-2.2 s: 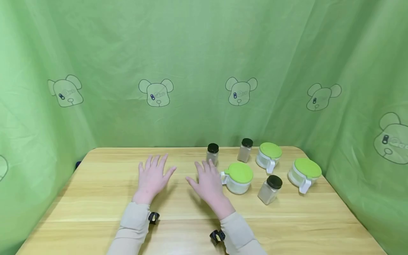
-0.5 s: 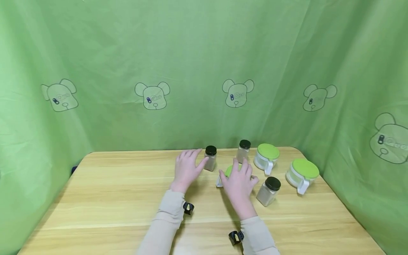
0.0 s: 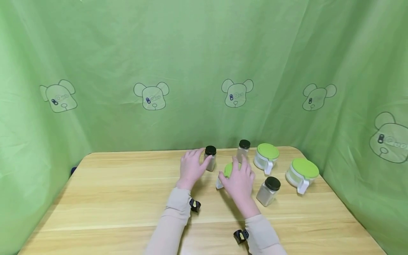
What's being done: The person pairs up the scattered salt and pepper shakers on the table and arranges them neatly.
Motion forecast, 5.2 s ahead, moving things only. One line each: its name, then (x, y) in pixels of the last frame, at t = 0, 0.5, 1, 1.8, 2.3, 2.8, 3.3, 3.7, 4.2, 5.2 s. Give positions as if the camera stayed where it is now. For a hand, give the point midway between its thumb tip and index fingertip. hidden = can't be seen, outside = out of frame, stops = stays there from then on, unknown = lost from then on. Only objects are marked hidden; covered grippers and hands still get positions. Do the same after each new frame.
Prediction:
glass shaker jar with black lid: (210, 158) (210, 158) (210, 158) (209, 159) (208, 159) (209, 159) (208, 157) (206, 157) (204, 154) (190, 158)
seasoning pot with green lid and white handle: (234, 178) (233, 175) (232, 173) (231, 173) (232, 173) (232, 172) (232, 170) (231, 170) (229, 170) (220, 172)
left hand: (218, 151) (219, 150) (222, 153) (220, 154) (220, 155) (220, 155) (219, 153) (218, 152) (215, 149) (202, 154)
right hand: (236, 163) (234, 164) (237, 164) (243, 168) (243, 169) (243, 167) (243, 165) (241, 165) (239, 165) (228, 167)

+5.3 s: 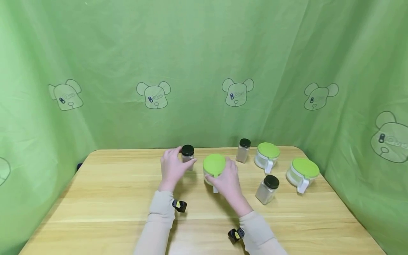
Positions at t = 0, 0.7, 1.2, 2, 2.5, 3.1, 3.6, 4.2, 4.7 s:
glass shaker jar with black lid: (188, 157) (175, 160) (164, 161) (152, 166) (143, 169) (133, 173) (124, 173) (118, 173) (114, 174)
seasoning pot with green lid and white handle: (215, 170) (202, 172) (191, 172) (183, 174) (176, 175) (167, 176) (161, 177) (150, 177) (142, 180)
left hand: (200, 153) (187, 155) (177, 156) (164, 161) (155, 165) (144, 168) (136, 168) (130, 169) (126, 170)
right hand: (225, 166) (212, 167) (201, 167) (194, 168) (188, 170) (179, 171) (174, 171) (163, 171) (155, 173)

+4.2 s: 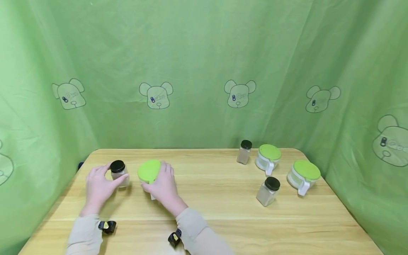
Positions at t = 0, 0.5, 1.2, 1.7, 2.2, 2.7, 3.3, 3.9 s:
glass shaker jar with black lid: (119, 173) (115, 174) (116, 177) stops
seasoning pot with green lid and white handle: (151, 176) (143, 179) (140, 181) stops
right hand: (164, 171) (157, 173) (152, 176) (151, 176) (150, 177) (151, 178) (153, 182) (151, 182)

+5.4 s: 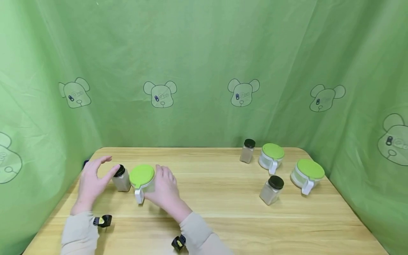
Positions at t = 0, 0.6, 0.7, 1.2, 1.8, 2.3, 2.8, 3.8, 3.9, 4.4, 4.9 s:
left hand: (127, 161) (140, 161) (143, 162) (160, 167) (181, 177) (192, 184) (200, 188) (230, 181) (234, 180) (253, 176) (269, 175)
right hand: (162, 178) (176, 181) (179, 181) (190, 185) (201, 188) (212, 190) (225, 185) (259, 163) (264, 161) (286, 151) (309, 144)

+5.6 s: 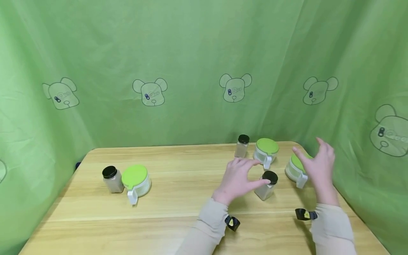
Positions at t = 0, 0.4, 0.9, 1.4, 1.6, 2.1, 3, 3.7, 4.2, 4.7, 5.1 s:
glass shaker jar with black lid: (266, 186) (266, 186) (266, 186) (266, 185) (266, 185) (266, 185) (263, 184) (257, 180) (253, 178) (244, 178) (239, 178)
left hand: (274, 170) (276, 172) (276, 177) (276, 180) (277, 180) (277, 181) (274, 181) (267, 176) (264, 174) (255, 173) (250, 174)
right hand: (316, 142) (317, 148) (312, 155) (313, 160) (313, 162) (313, 164) (311, 165) (313, 161) (311, 161) (309, 162) (305, 163)

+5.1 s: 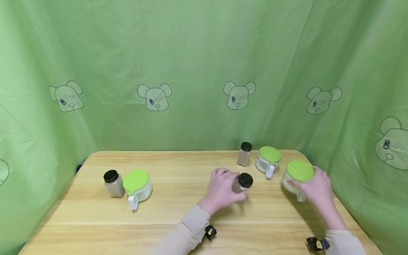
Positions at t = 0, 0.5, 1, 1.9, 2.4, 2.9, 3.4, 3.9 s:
glass shaker jar with black lid: (242, 186) (232, 184) (221, 182) (204, 181) (196, 181) (191, 180) (186, 180) (182, 181)
seasoning pot with green lid and white handle: (298, 177) (291, 179) (279, 180) (256, 180) (247, 178) (236, 178) (224, 180) (214, 178)
left hand: (252, 182) (243, 181) (232, 178) (215, 178) (206, 178) (200, 176) (195, 175) (192, 176)
right hand: (309, 172) (299, 174) (289, 176) (266, 173) (257, 172) (247, 172) (234, 174) (223, 173)

